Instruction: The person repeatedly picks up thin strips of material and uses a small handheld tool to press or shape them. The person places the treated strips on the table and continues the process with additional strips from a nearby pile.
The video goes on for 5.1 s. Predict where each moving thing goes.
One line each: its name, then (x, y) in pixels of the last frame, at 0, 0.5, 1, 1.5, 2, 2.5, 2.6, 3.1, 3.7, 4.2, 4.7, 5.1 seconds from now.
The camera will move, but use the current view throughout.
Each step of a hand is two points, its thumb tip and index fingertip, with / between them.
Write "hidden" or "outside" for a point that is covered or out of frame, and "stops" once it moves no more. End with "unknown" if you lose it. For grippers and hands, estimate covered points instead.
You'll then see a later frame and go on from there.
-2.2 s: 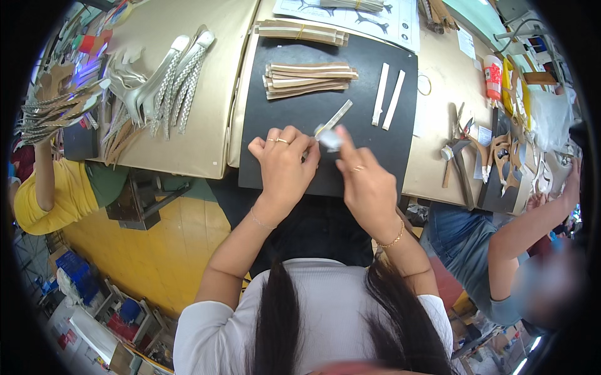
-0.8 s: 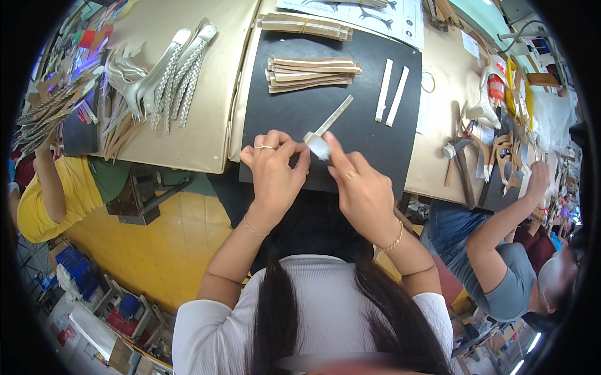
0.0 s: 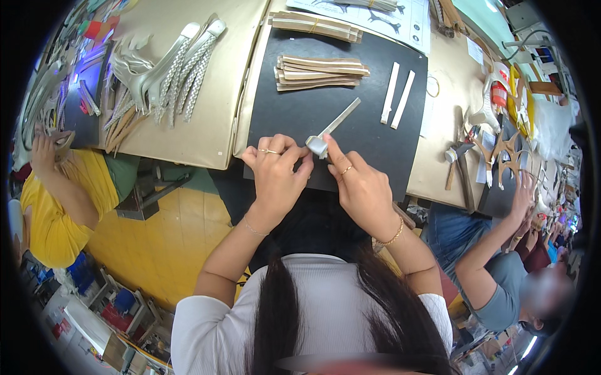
metal-headed hammer with wooden handle: (317, 146) (324, 154) (307, 150) (296, 154) (287, 164) (336, 122) (332, 119) (335, 67) (355, 75) (339, 71) (331, 76) (348, 72)
thin cream leather strip: (335, 123) (333, 123) (333, 123) (333, 123) (344, 121) (400, 95) (400, 93) (389, 94) stops
thin cream leather strip: hidden hidden hidden hidden hidden hidden hidden hidden hidden hidden (209, 39) (267, 81)
left hand: (307, 158)/(302, 155) (301, 164)/(298, 160) (284, 144)/(282, 136) (330, 68)/(327, 54) (324, 76)/(325, 59) (312, 64)/(314, 58) (312, 60)/(311, 59) (307, 68)/(310, 63) (323, 76)/(323, 70) (322, 60)/(312, 60) (189, 25)/(199, 26) (261, 99)/(247, 92)
right hand: (336, 172)/(326, 136) (333, 172)/(325, 135) (325, 175)/(314, 139) (317, 165)/(315, 145) (307, 160)/(306, 153) (358, 124)/(359, 116) (358, 124)/(360, 116) (341, 92)/(347, 70) (362, 98)/(370, 74) (345, 102)/(351, 73) (344, 111)/(345, 77) (352, 103)/(358, 72)

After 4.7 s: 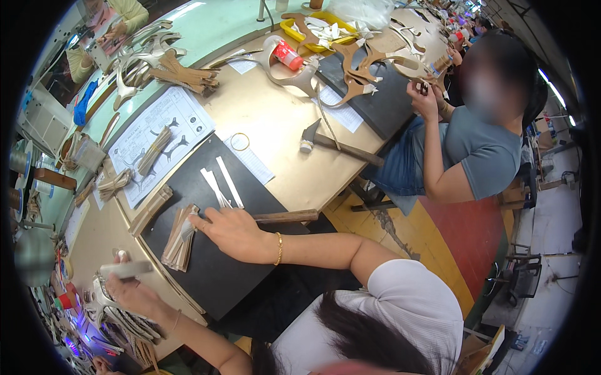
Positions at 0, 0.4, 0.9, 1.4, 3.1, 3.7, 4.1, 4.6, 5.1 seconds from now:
metal-headed hammer with wooden handle: (188, 224) (187, 215) (231, 229) (249, 228) (239, 231) (243, 233) stops
thin cream leather strip: (125, 269) (170, 262) (234, 248) (240, 244) stops
left hand: (109, 272)/(114, 267) (175, 277)/(167, 280) (231, 253)/(227, 246) (241, 251)/(238, 243) (241, 256)/(239, 243) (249, 251)/(241, 243) (244, 243)/(239, 242) stops
right hand: (217, 230)/(193, 215) (210, 226)/(192, 208) (251, 237)/(234, 216) (269, 236)/(250, 220) (261, 238)/(237, 223) (264, 238)/(241, 224) stops

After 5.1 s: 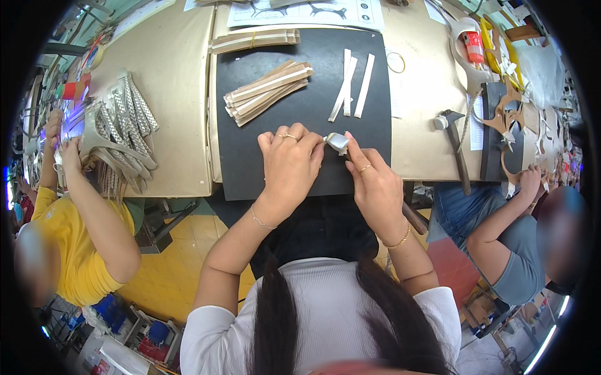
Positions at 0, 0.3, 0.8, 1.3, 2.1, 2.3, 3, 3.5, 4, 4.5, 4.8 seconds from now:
metal-headed hammer with wooden handle: (337, 142) (336, 143) (343, 143) (333, 145) (335, 138) (341, 139) (329, 143) (326, 148) (326, 143) (329, 141) (330, 135)
thin cream leather strip: (319, 143) (311, 152) (309, 152) (310, 153) (308, 157) (310, 154) (304, 158) (304, 159) (304, 160) (303, 158) (308, 153)
left hand: (319, 146)/(317, 142) (318, 150)/(315, 144) (317, 150)/(314, 148) (318, 149)/(313, 148) (317, 150)/(314, 147) (316, 150)/(313, 150) (314, 156)/(310, 149) (311, 154)/(308, 153) stops
right hand: (349, 164)/(345, 134) (348, 164)/(345, 134) (351, 166)/(349, 135) (347, 166)/(345, 133) (346, 159)/(344, 128) (345, 162)/(345, 128) (343, 165)/(338, 133) (339, 167)/(334, 133) (338, 164)/(332, 133) (340, 164)/(336, 132) (343, 159)/(337, 125)

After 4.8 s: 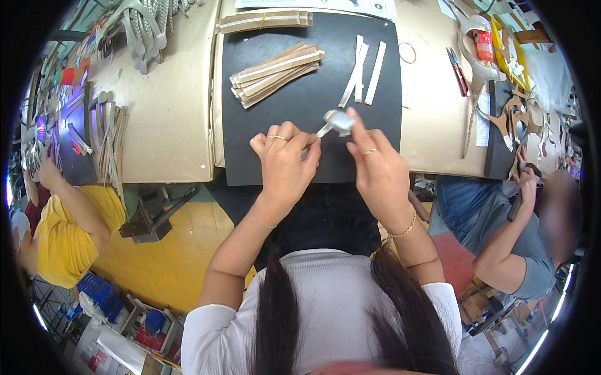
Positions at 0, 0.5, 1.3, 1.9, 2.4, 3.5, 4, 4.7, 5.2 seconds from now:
metal-headed hammer with wooden handle: (340, 121) (341, 118) (336, 118) (331, 126) (335, 126) (328, 128) (329, 124) (324, 125) (320, 130)
thin cream leather strip: (315, 139) (321, 133) (316, 135) (321, 130) (321, 129) (318, 129) (320, 120) stops
left hand: (315, 143)/(312, 142) (327, 132)/(324, 125) (319, 134)/(315, 135) (319, 137)/(315, 136) (313, 141)/(310, 139) (310, 144)/(307, 142) (310, 140)/(306, 137) (310, 141)/(305, 141) (304, 148)/(299, 147)
right hand: (351, 147)/(348, 111) (353, 144)/(348, 109) (350, 142)/(347, 107) (343, 150)/(337, 115) (348, 150)/(342, 115) (342, 150)/(334, 113) (344, 143)/(336, 110) (343, 148)/(332, 111) (337, 151)/(324, 116)

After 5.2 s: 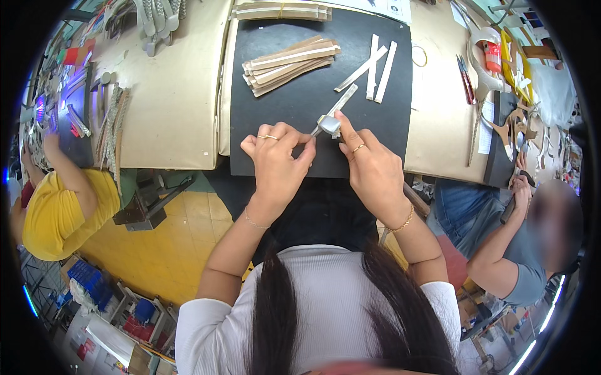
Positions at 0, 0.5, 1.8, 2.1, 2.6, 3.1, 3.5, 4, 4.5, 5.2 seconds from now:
metal-headed hammer with wooden handle: (330, 125) (348, 124) (323, 136) (325, 137) (316, 140) (317, 140) (318, 143) (365, 122) (358, 97) (367, 118)
thin cream leather strip: (333, 112) (333, 113) (333, 111) (333, 112) (333, 112) (334, 114) (338, 112) (333, 115) (342, 95) (366, 58)
left hand: (310, 141)/(306, 140) (311, 142)/(306, 143) (305, 157)/(307, 144) (302, 159)/(305, 143) (299, 158)/(297, 146) (305, 152)/(301, 149) (297, 154)/(294, 153) (306, 146)/(303, 140) (327, 118)/(325, 106) (291, 66)/(285, 55)
right hand: (345, 147)/(335, 111) (346, 150)/(344, 110) (339, 157)/(328, 122) (339, 158)/(330, 120) (333, 160)/(323, 122) (333, 160)/(324, 120) (339, 166)/(326, 129) (360, 145)/(366, 103) (367, 119)/(371, 86) (371, 139)/(376, 116)

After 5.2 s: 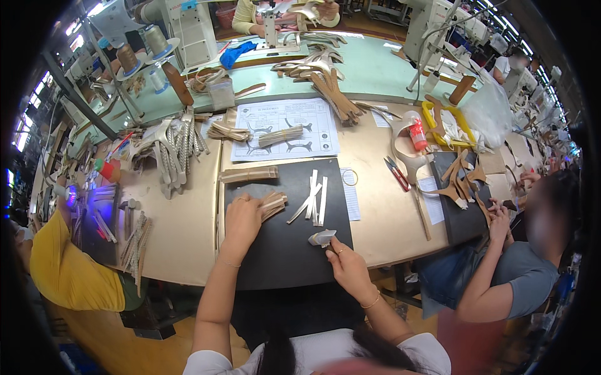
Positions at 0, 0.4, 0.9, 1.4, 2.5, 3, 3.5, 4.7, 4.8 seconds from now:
metal-headed hammer with wooden handle: (322, 238) (321, 239) (321, 239) (321, 240) (319, 239) (329, 238) (331, 241) (314, 248) (316, 244)
thin tan strip with white stripe: hidden hidden hidden (257, 192) (247, 179) (289, 257) (286, 259) stops
left hand: (264, 211)/(259, 204) (258, 211)/(255, 206) (257, 210)/(255, 209) (254, 207)/(254, 202) (247, 201)/(247, 178) (294, 264)/(295, 255) (303, 255)/(302, 245) (302, 262)/(305, 252) (303, 260)/(304, 252)

